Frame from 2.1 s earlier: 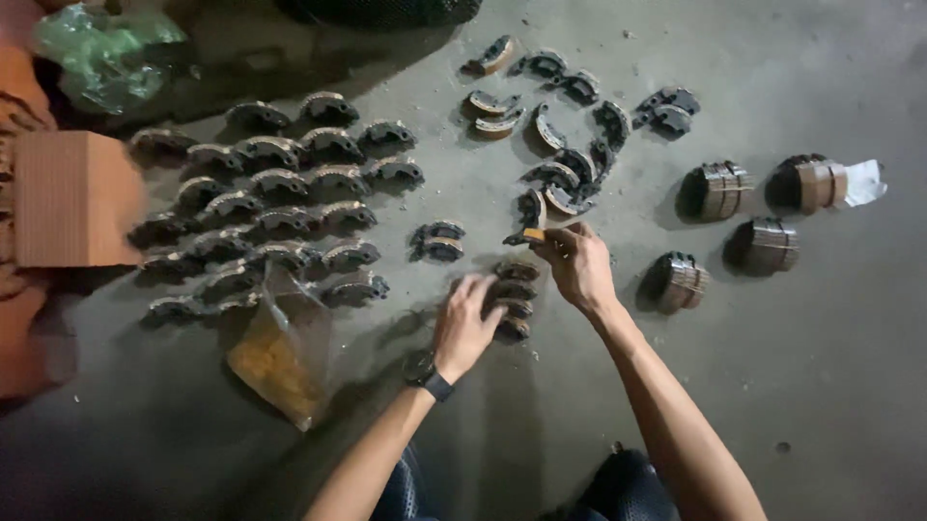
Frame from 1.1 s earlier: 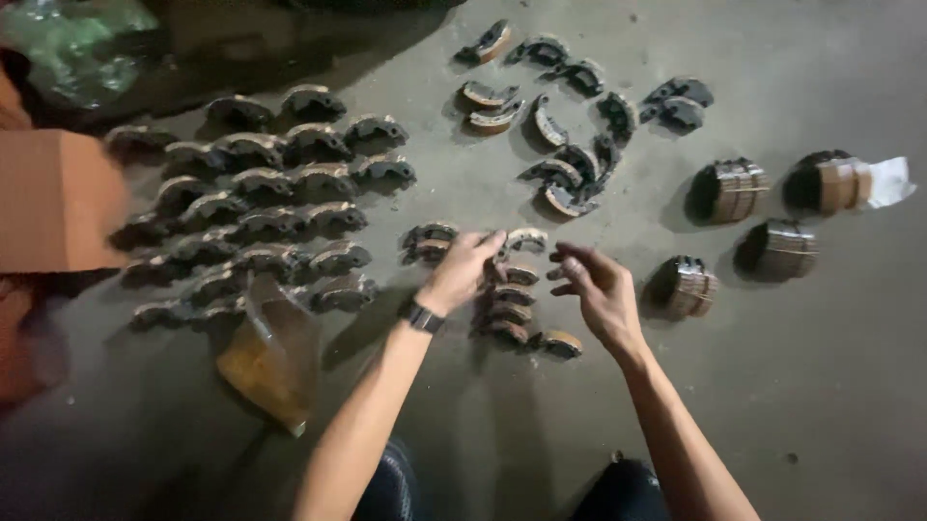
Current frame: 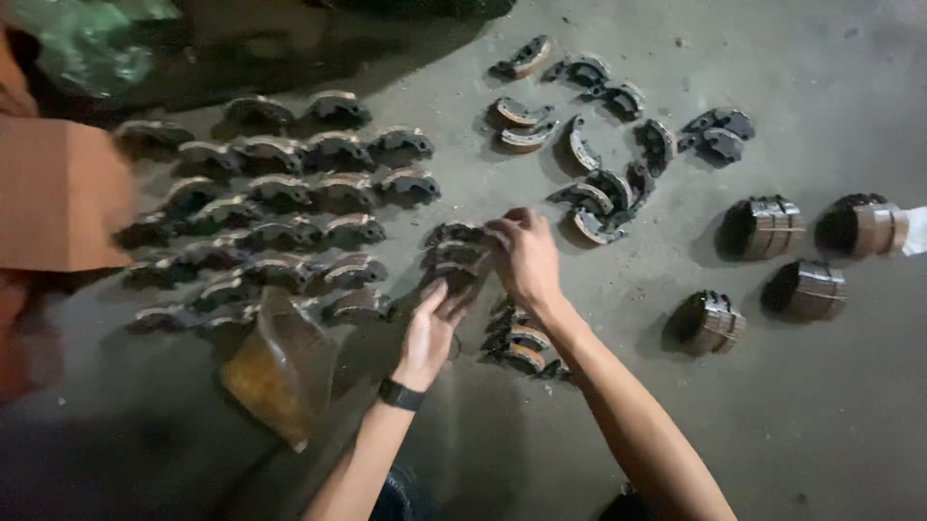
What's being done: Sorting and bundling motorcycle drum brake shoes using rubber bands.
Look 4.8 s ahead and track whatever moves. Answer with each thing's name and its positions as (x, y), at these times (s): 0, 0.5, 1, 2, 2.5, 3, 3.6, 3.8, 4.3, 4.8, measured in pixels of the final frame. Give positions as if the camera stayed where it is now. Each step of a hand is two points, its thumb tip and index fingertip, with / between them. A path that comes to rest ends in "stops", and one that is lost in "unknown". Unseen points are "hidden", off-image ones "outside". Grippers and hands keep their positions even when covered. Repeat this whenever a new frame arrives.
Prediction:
curved brake shoe: (461, 274) (461, 254) stops
curved brake shoe: (594, 229) (557, 242) (554, 319) (532, 279) (517, 237) stops
curved brake shoe: (587, 197) (587, 197) (587, 197) (587, 197) (585, 191) (551, 255) (571, 335) (569, 343) (576, 248) (520, 249)
left hand: (444, 288)/(453, 279) (528, 287)/(517, 267) (571, 374)/(557, 350) (473, 307)/(479, 302) (490, 308)/(496, 307) (520, 289)/(506, 262) (560, 384)/(540, 338) (529, 350)/(527, 305) (488, 279)/(491, 264) (499, 264)/(510, 263)
right hand: (504, 244)/(503, 223) (572, 248)/(563, 241) (574, 314)/(545, 301) (548, 287)/(548, 270) (569, 223)/(575, 206) (555, 266)/(548, 238) (574, 345)/(566, 301) (560, 352)/(571, 311) (567, 259)/(578, 235) (605, 189)/(630, 163)

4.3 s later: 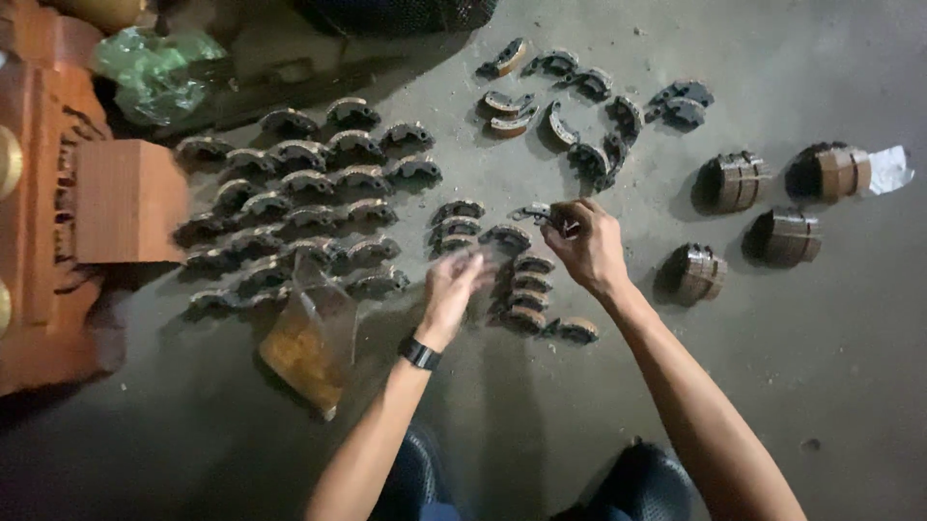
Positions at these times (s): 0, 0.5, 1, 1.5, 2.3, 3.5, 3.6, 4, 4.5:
curved brake shoe: (547, 217) (508, 230) stops
curved brake shoe: (588, 161) (582, 163) (585, 226) (555, 243) (674, 145) (670, 103) stops
curved brake shoe: (614, 153) (614, 153) (614, 153) (614, 153) (614, 153) (569, 218) (562, 224) (544, 237) (533, 261)
left hand: (480, 260)/(484, 250) (492, 252)/(503, 252) (538, 290)/(548, 260) (500, 248)/(515, 252) (560, 255)/(558, 242) (550, 229)/(540, 203) (552, 238)/(539, 210) (525, 246)/(523, 219) (502, 269)/(510, 255)
right hand: (544, 231)/(551, 210) (578, 178)/(596, 153) (589, 222)/(597, 202) (550, 255)/(566, 204) (661, 154)/(670, 133) (588, 227)/(549, 219) (582, 232)/(541, 225) (548, 259)/(552, 227) (538, 275)/(535, 243)

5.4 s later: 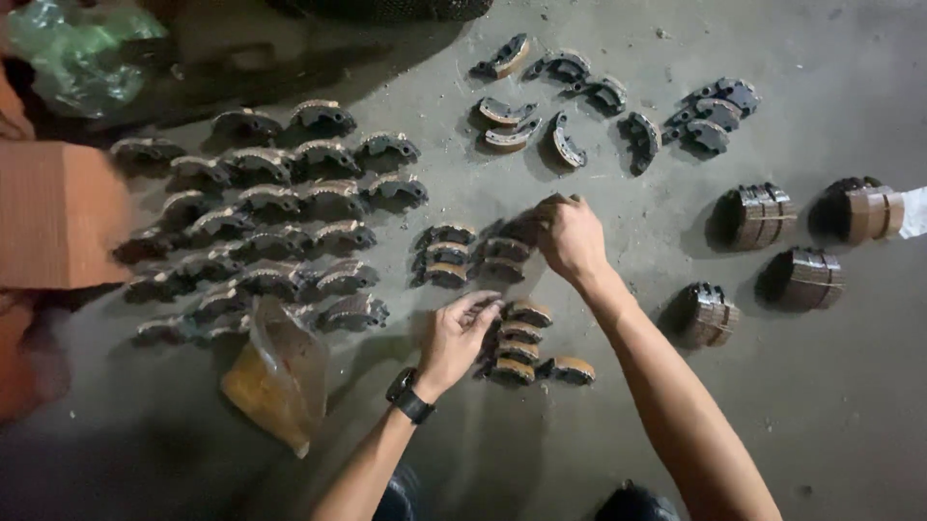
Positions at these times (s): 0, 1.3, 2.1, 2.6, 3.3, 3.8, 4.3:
curved brake shoe: (566, 142) (580, 331) (576, 355) stops
curved brake shoe: (642, 142) (642, 142) (608, 179) (554, 312) (584, 337) stops
curved brake shoe: (510, 139) (510, 139) (510, 139) (510, 139) (510, 139) (513, 142) (588, 289)
left hand: (494, 307)/(498, 298) (532, 325)/(533, 293) (533, 298)/(534, 285) (530, 316)/(524, 323) (497, 334)/(517, 288) (527, 345)/(529, 297) (556, 346)/(551, 293)
right hand: (543, 218)/(542, 210) (600, 330)/(593, 309) (608, 181)/(614, 175) (556, 330)/(560, 294) (586, 294)/(592, 276) (529, 166)/(539, 145) (605, 297)/(600, 269)

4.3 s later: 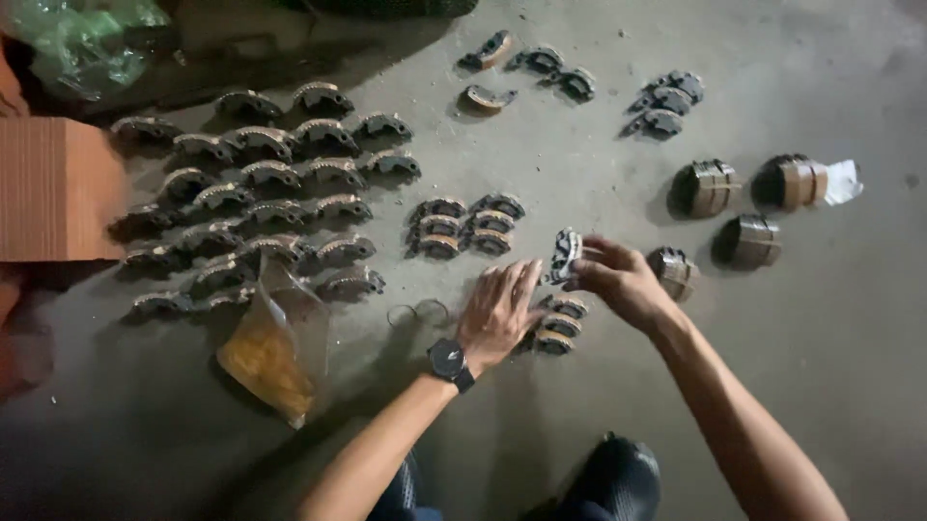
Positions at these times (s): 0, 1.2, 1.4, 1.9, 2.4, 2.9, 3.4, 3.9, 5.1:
curved brake shoe: (565, 255) (567, 294) stops
curved brake shoe: (575, 84) (575, 84) (575, 84) (546, 155) (564, 231) (534, 269) (584, 252) (583, 273) (571, 273)
curved brake shoe: (488, 100) (488, 100) (488, 100) (489, 103) (498, 208) (498, 281) (491, 309) (493, 313) (580, 248)
left hand: (540, 314)/(533, 264) (488, 334)/(502, 273) (502, 334)/(506, 277) (475, 135)/(482, 107) (481, 224)/(495, 216) (497, 274)/(504, 278) (481, 281)/(501, 275) (458, 292)/(510, 276) (474, 273)/(473, 259)
right hand: (580, 264)/(573, 244) (590, 240)/(592, 228) (593, 152)/(594, 133) (565, 169)/(567, 150) (579, 240)/(559, 229) (533, 295)/(542, 259) (575, 264)/(582, 246) (594, 274)/(588, 257) (579, 261)/(585, 238)

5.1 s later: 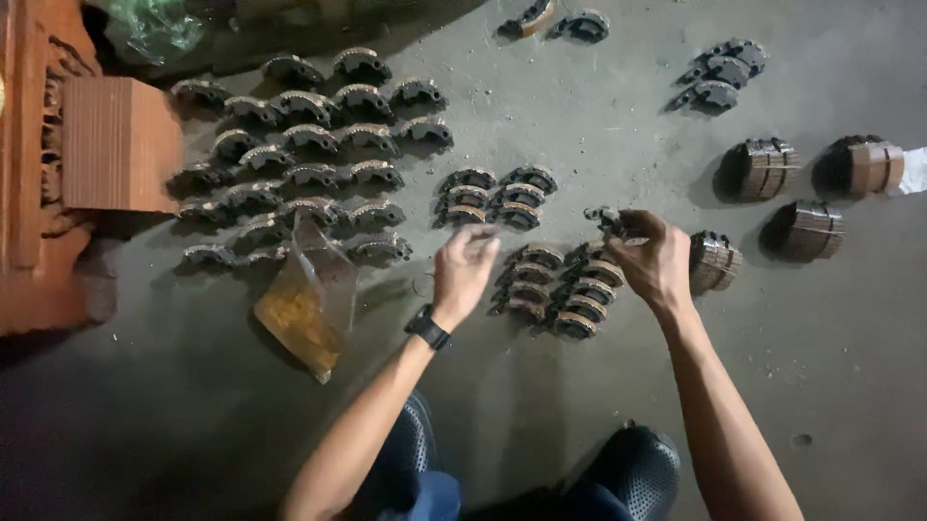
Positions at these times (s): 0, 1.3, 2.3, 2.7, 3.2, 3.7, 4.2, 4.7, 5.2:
curved brake shoe: (613, 224) (551, 231) stops
curved brake shoe: (584, 26) (584, 26) (572, 77) (590, 135) (591, 204) (565, 289) (666, 253) (521, 321) (525, 315)
curved brake shoe: (532, 17) (532, 17) (532, 17) (529, 41) (511, 241) (474, 269) (475, 272) (482, 278) (516, 289)
left hand: (498, 244)/(499, 231) (471, 200)/(479, 163) (501, 85)/(505, 56) (528, 63)/(526, 61) (479, 255)/(507, 238) (444, 281)/(462, 274) (444, 278)/(464, 272) (452, 276)/(474, 272) (483, 280)/(499, 290)
right hand: (611, 238)/(621, 215) (570, 234)/(569, 225) (593, 95)/(584, 67) (608, 160)/(605, 130) (591, 225)/(603, 204) (558, 305)/(569, 272) (666, 260)/(684, 249) (529, 344)/(533, 317) (535, 307)/(531, 264)

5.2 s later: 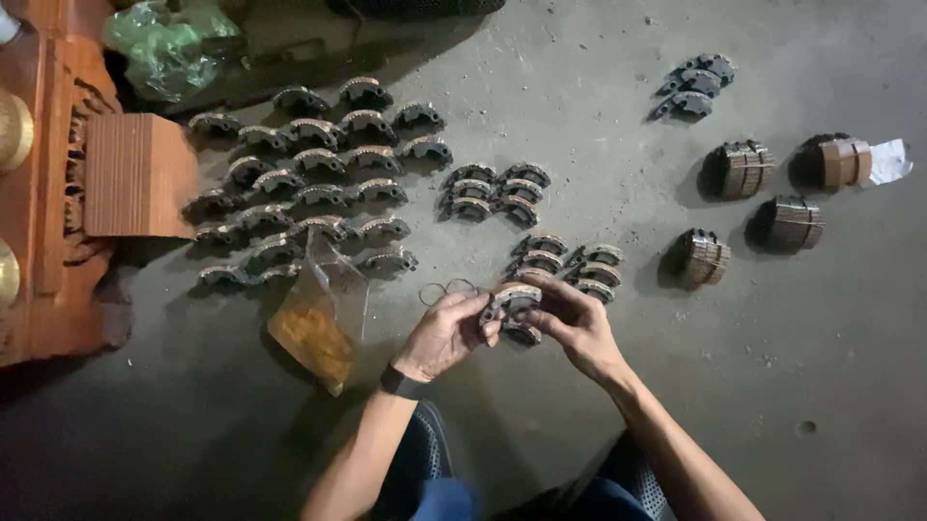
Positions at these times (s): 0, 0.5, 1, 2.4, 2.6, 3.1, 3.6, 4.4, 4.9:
curved brake shoe: (511, 301) (578, 309) (577, 339) stops
clear plastic bag of rubber bands: (320, 318) (320, 318) (320, 318) (328, 327) (337, 321) (337, 324) (339, 329) (359, 295) (359, 295)
bunch of yellow rubber bands: hidden hidden hidden hidden hidden hidden (399, 275) (626, 151) (626, 151)
left hand: (479, 296)/(495, 305) (554, 307)/(549, 294) (433, 272)/(428, 267) (306, 342)/(308, 345) (304, 337)/(307, 341) (311, 337)/(314, 337) (373, 337)/(330, 318) (526, 270)/(525, 268) (493, 291)/(494, 291)
right hand: (530, 317)/(523, 278) (577, 330)/(586, 305) (577, 342)/(587, 311) (346, 353)/(336, 333) (328, 343)/(320, 327) (345, 340)/(342, 336) (418, 288)/(410, 278) (625, 216)/(619, 200) (584, 332)/(581, 318)

